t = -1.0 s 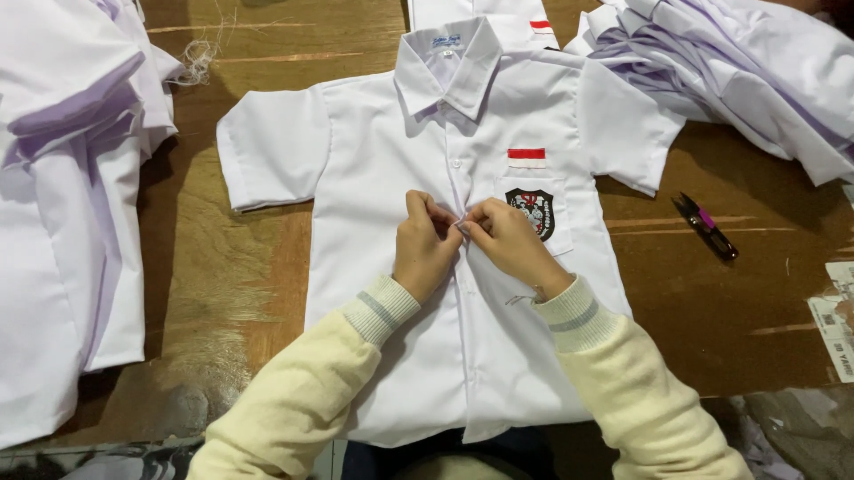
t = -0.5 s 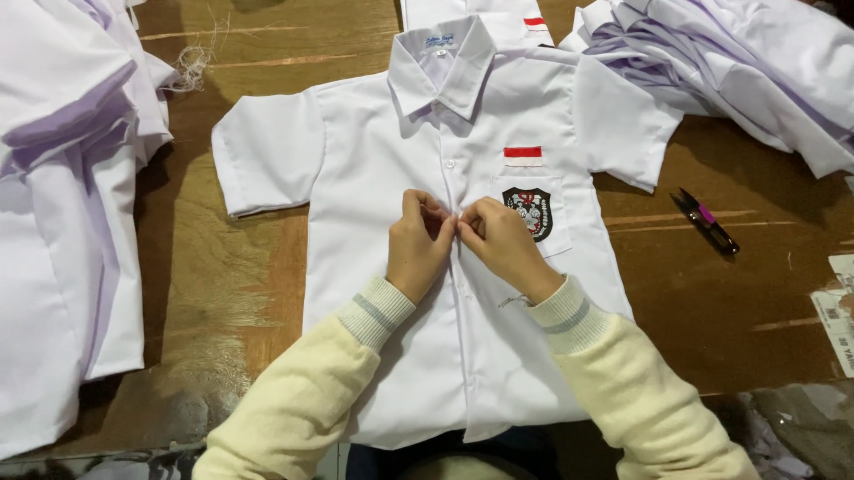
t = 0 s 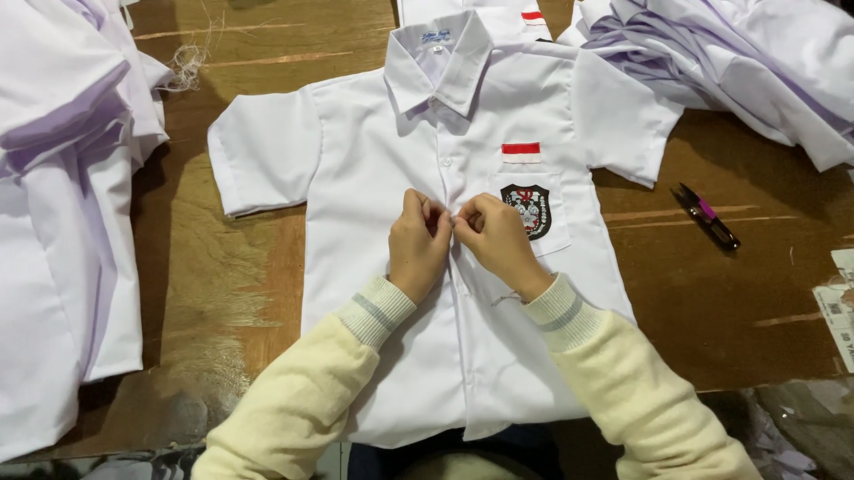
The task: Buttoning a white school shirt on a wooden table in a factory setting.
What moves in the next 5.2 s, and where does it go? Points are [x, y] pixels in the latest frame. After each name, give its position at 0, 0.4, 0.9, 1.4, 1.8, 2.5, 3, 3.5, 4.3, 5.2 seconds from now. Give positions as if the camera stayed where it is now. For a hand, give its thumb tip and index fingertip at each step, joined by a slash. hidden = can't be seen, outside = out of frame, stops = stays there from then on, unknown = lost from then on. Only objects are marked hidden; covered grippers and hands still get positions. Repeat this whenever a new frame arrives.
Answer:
left hand: [445, 215]/[428, 217] [445, 214]/[434, 211] [444, 226]/[454, 218] [452, 217]/[450, 220] [454, 212]/[447, 215] [452, 217]/[444, 217] [452, 217]/[446, 219] [450, 217]/[444, 217] [443, 229]/[440, 225] [457, 187]/[460, 148]
right hand: [457, 220]/[463, 221] [459, 219]/[463, 217] [459, 222]/[463, 217] [463, 221]/[462, 217] [465, 217]/[461, 215] [462, 208]/[463, 212] [461, 206]/[467, 214] [464, 213]/[459, 199] [463, 222]/[462, 216] [443, 375]/[453, 308]

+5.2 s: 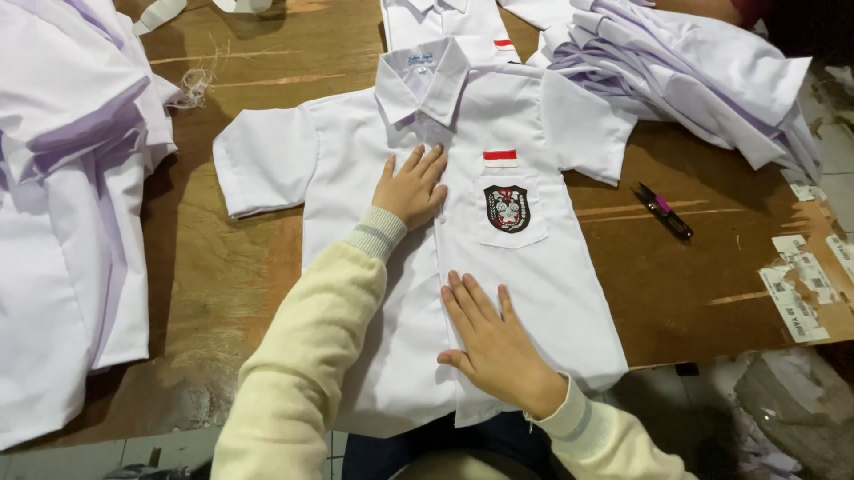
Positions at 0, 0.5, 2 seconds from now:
left hand: [444, 187]/[445, 154] [433, 172]/[442, 146] [306, 96]/[315, 78]
right hand: [436, 355]/[444, 290] [439, 379]/[443, 315] [496, 145]/[499, 110]

